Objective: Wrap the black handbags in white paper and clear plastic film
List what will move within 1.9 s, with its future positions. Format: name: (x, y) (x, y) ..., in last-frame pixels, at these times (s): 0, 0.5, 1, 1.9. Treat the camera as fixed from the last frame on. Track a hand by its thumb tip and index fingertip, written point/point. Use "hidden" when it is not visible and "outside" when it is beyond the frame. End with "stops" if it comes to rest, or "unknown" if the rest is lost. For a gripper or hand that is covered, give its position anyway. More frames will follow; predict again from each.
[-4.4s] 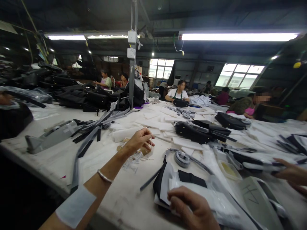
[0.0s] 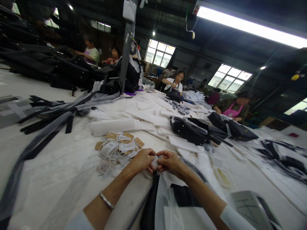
black handbag wrapped in paper and film: (174, 206) (174, 206) (174, 206) outside
hang tag with string: (155, 163) (156, 158) (148, 159) hidden
left hand: (158, 159)/(157, 159) (155, 162)/(157, 155) (145, 160)/(148, 160) (169, 198)/(166, 195)
right hand: (156, 160)/(158, 157) (156, 159)/(159, 162) (155, 164)/(154, 162) outside

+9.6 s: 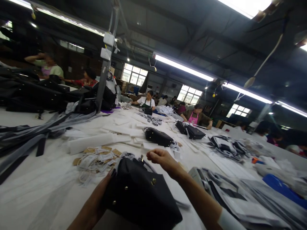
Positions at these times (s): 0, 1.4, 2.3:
left hand: (111, 170)/(117, 169) (132, 224)/(142, 192) (138, 223)/(142, 192)
right hand: (148, 153)/(147, 156) (150, 188)/(144, 187) (157, 227)/(148, 187)

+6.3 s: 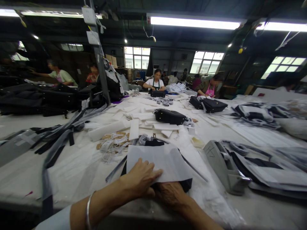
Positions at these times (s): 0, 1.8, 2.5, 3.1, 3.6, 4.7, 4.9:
white wrapping paper sheet: (157, 164) (157, 168) (156, 172) (156, 171) (156, 171) (156, 176) (157, 176)
left hand: (155, 195)/(161, 171) (152, 173)/(157, 174) (152, 163)/(155, 156) (152, 158)/(150, 158) (149, 155)/(149, 152) (156, 169)/(159, 171) (156, 171)/(159, 174)
right hand: (151, 189)/(149, 173) (157, 163)/(155, 165) (156, 155)/(155, 159) (156, 152)/(159, 158) (160, 148)/(165, 140) (159, 160)/(162, 162) (158, 161)/(161, 162)

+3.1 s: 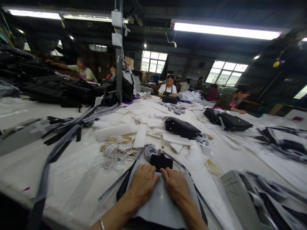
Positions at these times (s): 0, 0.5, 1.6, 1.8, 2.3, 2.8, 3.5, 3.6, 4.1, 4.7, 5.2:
black handbag with gold clasp: (161, 192) (159, 190) (159, 197) (159, 196) (158, 196) (158, 195) (160, 198) (160, 199) (160, 196) (159, 199) (158, 196)
white wrapping paper sheet: (161, 195) (161, 196) (161, 205) (161, 205) (162, 202) (161, 200) (161, 197) stops
left hand: (157, 176)/(155, 175) (154, 172)/(155, 168) (161, 195)/(164, 199) (162, 198)/(164, 202) (159, 229)/(168, 209) outside/(168, 208) outside/(167, 209) outside/(167, 208) outside/(161, 215) (148, 214)/(159, 217) (127, 213)/(143, 200)
right hand: (163, 170)/(165, 177) (168, 165)/(174, 156) (165, 182)/(169, 186) (165, 183)/(169, 185) (164, 181)/(168, 184) (165, 181)/(168, 183) (163, 197)/(160, 200) (164, 201)/(159, 202) (163, 202)/(158, 205) (169, 203)/(164, 200) outside/(160, 199)

